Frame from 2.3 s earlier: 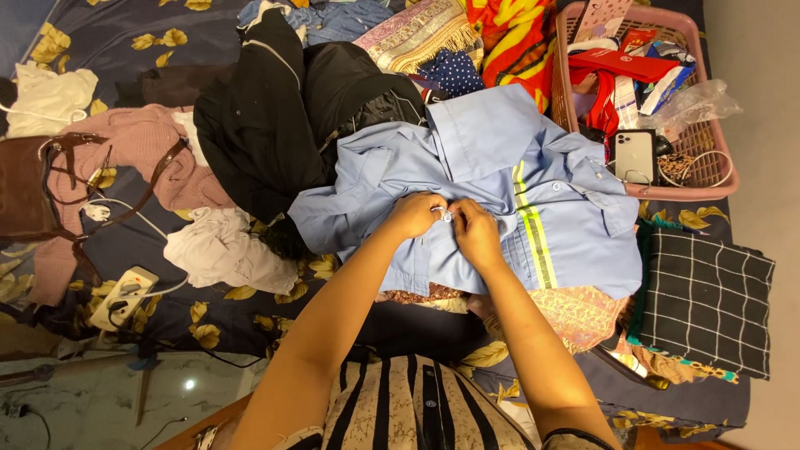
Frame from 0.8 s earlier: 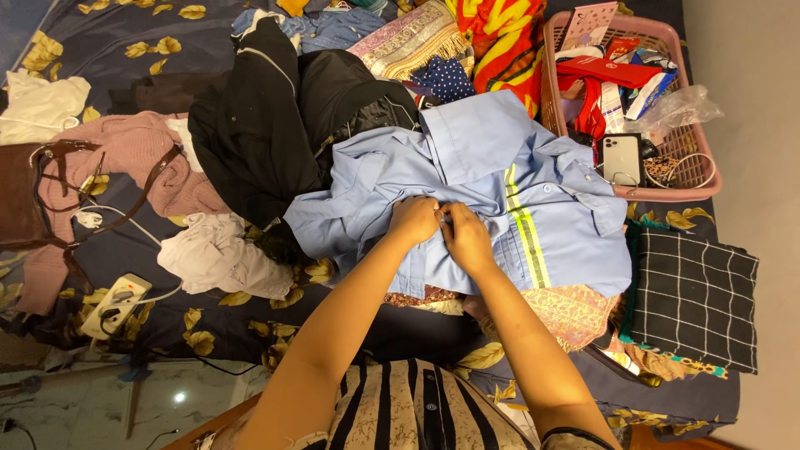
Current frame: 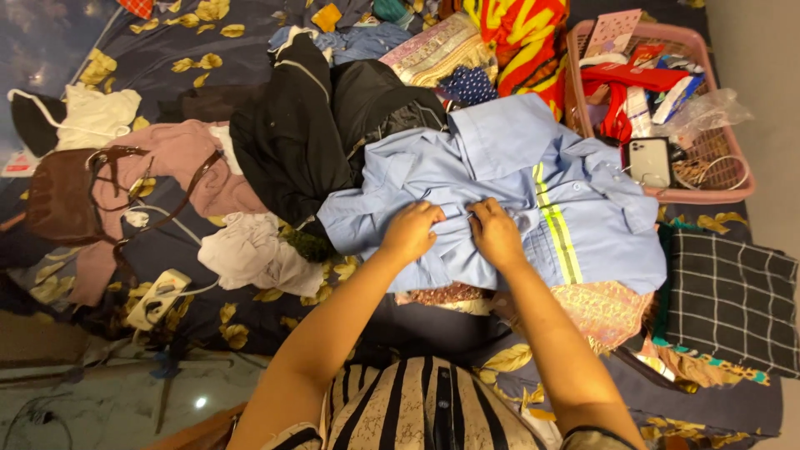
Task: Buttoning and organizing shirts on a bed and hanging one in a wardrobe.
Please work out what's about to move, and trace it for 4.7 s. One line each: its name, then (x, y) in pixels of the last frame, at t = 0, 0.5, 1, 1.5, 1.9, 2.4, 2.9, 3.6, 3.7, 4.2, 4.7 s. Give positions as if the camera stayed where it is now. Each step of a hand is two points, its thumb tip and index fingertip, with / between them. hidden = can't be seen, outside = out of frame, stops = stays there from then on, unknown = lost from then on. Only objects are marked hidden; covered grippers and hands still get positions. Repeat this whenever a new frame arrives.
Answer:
light blue shirt with reflective stripe: (505, 198) (484, 199) (489, 198) (504, 191) (505, 192) (501, 189) stops
left hand: (435, 234)/(444, 219) (411, 229)/(415, 219) (438, 223)/(442, 212) (469, 226)/(467, 218) (462, 202)/(454, 206) (455, 208)/(458, 197) (461, 210)/(453, 206) (457, 213)/(452, 202) stops
right hand: (470, 218)/(468, 208) (482, 202)/(481, 197) (525, 206)/(528, 196) (479, 228)/(476, 216) (468, 212)/(469, 203) (463, 211)/(466, 201) (465, 207)/(466, 199) (460, 213)/(461, 201) stops

